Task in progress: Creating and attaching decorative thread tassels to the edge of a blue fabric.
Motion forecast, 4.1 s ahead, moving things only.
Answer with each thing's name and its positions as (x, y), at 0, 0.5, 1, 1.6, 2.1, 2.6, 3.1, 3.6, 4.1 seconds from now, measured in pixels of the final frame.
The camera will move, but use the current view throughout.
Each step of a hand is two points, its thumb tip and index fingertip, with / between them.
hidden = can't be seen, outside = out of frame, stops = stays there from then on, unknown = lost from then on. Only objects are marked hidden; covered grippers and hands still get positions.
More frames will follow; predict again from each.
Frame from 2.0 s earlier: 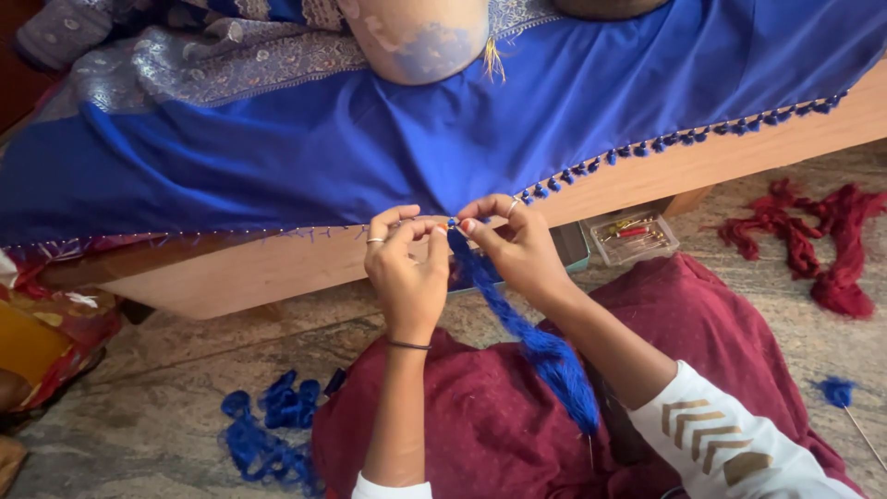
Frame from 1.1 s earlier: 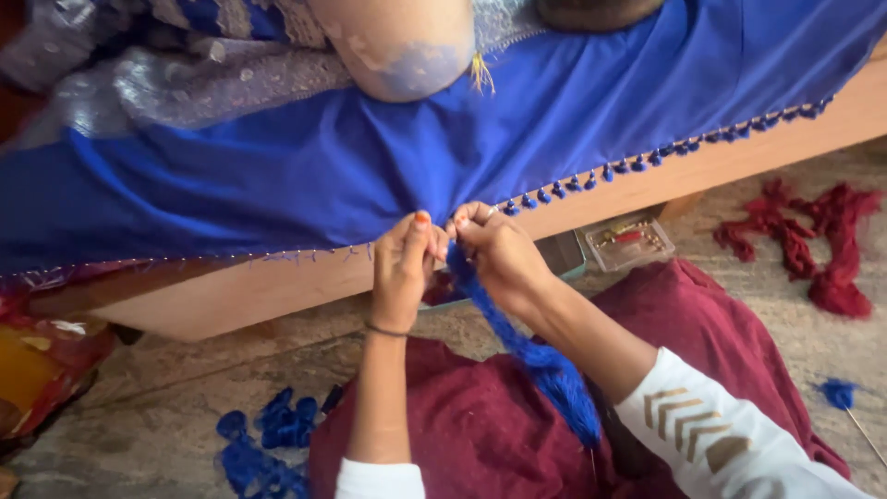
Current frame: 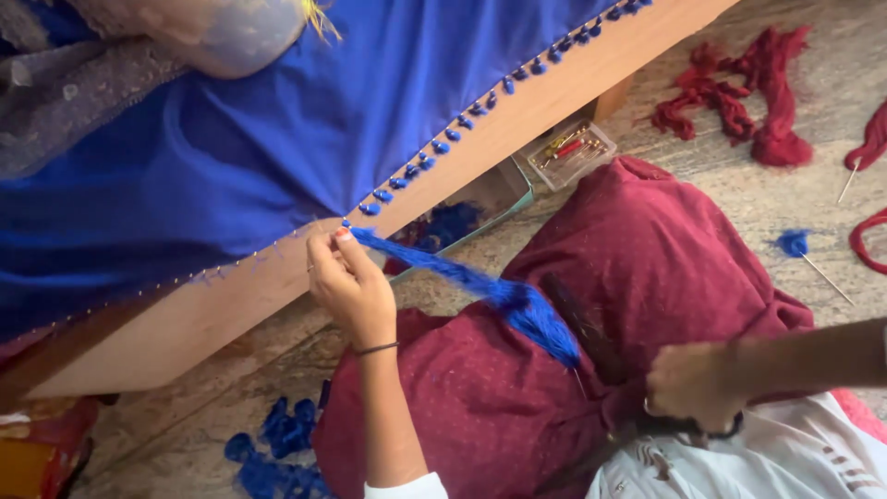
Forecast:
blue thread skein: (496, 294) (492, 314) (489, 311) (486, 301) (485, 305) (477, 311) (481, 316) stops
large black-handled scissors: (631, 434) (508, 309) (481, 306) (491, 294) (513, 236) (465, 224) (450, 231) (448, 239) (457, 251)
left hand: (345, 230)/(345, 241) (327, 258)/(341, 262) (337, 262)/(347, 267) (342, 238)/(339, 235) (358, 237)/(380, 237) (355, 251)/(377, 243) (359, 250)/(380, 240) (367, 245)/(384, 241) (356, 254)/(369, 252)
right hand: (711, 426)/(687, 410) (556, 342)/(568, 344) (517, 316)/(544, 325) (536, 312)/(559, 318) (561, 277)/(584, 248) (525, 257)/(534, 209) (514, 266)/(513, 203) (518, 273)/(543, 221) (539, 287)/(568, 231)

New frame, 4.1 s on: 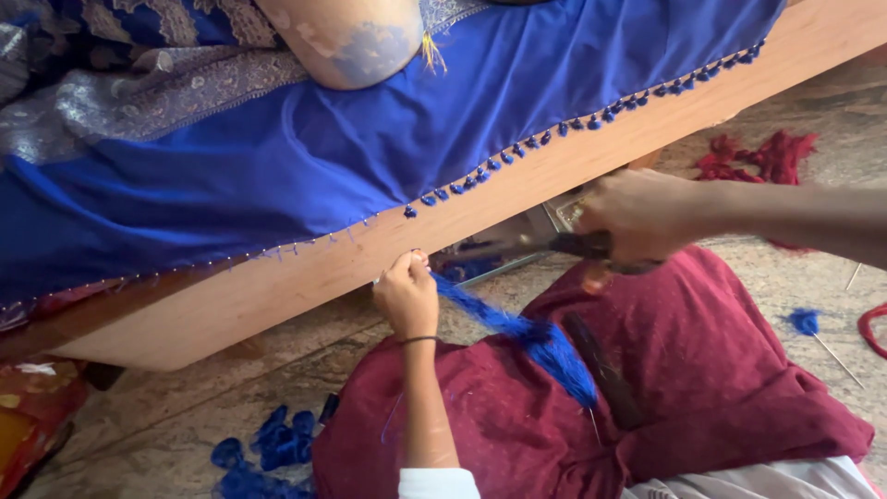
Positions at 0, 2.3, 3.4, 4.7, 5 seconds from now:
blue thread skein: (524, 330) (508, 381) stops
left hand: (414, 252)/(423, 253) (380, 236)/(383, 223) (386, 228)/(386, 219) (402, 215)/(405, 210) (410, 213)/(412, 209)
right hand: (591, 298)/(619, 255) (462, 476)/(443, 456) (421, 226)/(418, 230) (469, 187)/(463, 188) (435, 200)/(430, 201)

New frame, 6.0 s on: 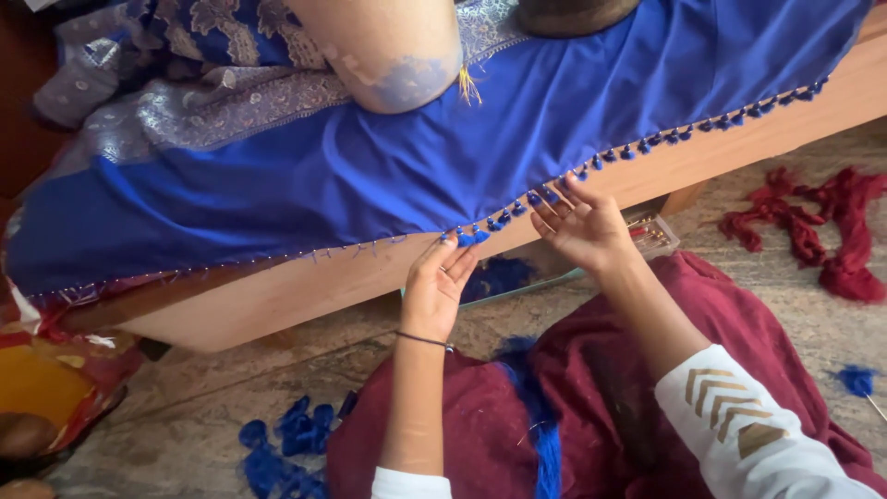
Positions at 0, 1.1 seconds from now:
left hand: (443, 239)/(455, 234) (397, 258)/(439, 222)
right hand: (571, 177)/(559, 182) (609, 165)/(591, 172)

